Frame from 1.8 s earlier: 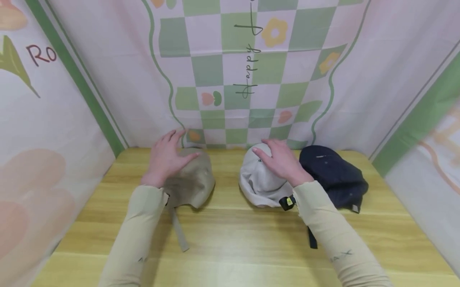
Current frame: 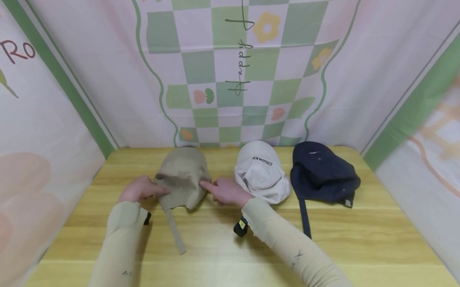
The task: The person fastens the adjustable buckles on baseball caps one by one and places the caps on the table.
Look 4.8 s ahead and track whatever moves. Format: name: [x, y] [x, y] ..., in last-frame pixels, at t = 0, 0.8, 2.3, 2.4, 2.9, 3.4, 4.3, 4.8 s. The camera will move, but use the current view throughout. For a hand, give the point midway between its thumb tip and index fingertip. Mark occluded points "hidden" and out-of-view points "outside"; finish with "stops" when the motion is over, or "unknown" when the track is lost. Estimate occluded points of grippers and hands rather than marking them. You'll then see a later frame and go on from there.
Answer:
beige baseball cap: [183, 178] [191, 166] [210, 145] [212, 143] [217, 142] [219, 141] [211, 135] [211, 136]
left hand: [170, 192] [177, 167] [199, 160] [202, 158] [207, 156] [211, 151] [206, 147] [211, 142]
right hand: [216, 191] [216, 180] [234, 143] [237, 141] [243, 142] [232, 164] [257, 139] [257, 136]

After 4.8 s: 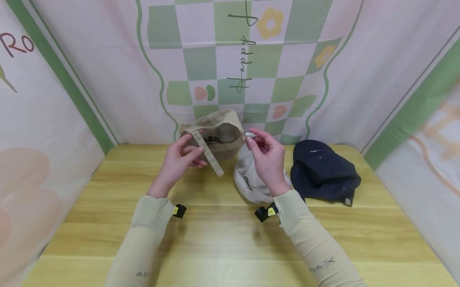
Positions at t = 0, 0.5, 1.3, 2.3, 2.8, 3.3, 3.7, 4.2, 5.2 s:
left hand: [212, 140] [216, 141] [220, 141] [229, 143] [230, 144] [232, 144] [232, 145] [230, 146] [227, 145]
right hand: [259, 134] [253, 139] [246, 144] [240, 147] stops

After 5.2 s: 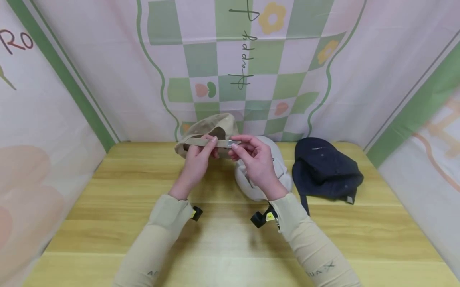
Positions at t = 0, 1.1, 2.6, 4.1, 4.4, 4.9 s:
beige baseball cap: [209, 132] [209, 133] [216, 133] [215, 132] [217, 133] [218, 135]
left hand: [228, 142] [232, 143] [216, 132] [210, 136] [212, 137] [214, 138]
right hand: [241, 142] [243, 141] [251, 143] [259, 143] [260, 144] [251, 145]

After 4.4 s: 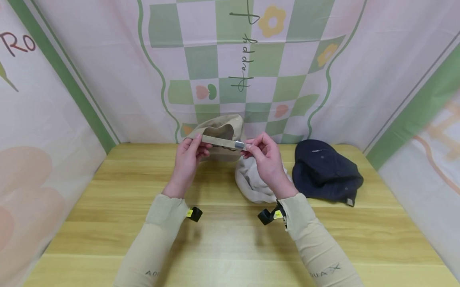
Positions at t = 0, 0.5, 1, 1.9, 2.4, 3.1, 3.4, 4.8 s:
left hand: [212, 138] [215, 140] [217, 140] [220, 140] [219, 140] [218, 140] [218, 140] [221, 143]
right hand: [260, 146] [251, 147] [246, 154] [258, 143] [258, 143] [260, 142] [259, 143] [247, 149]

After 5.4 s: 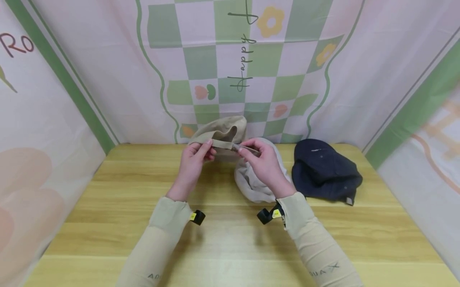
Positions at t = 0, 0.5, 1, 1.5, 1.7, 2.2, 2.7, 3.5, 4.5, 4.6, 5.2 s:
right hand: [249, 147] [253, 145] [252, 147] [249, 151] [250, 154] [239, 153] [244, 148] stops

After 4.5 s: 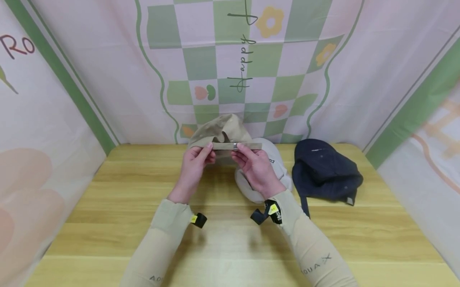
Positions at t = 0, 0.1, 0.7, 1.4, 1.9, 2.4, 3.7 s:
beige baseball cap: [220, 135] [220, 135] [221, 135] [219, 135] [219, 138] [212, 140] [173, 130]
left hand: [223, 147] [222, 147] [214, 141] [202, 131] [203, 133] [196, 139] [154, 131]
right hand: [247, 146] [246, 145] [247, 148] [250, 150] [249, 147] [245, 152] [215, 138]

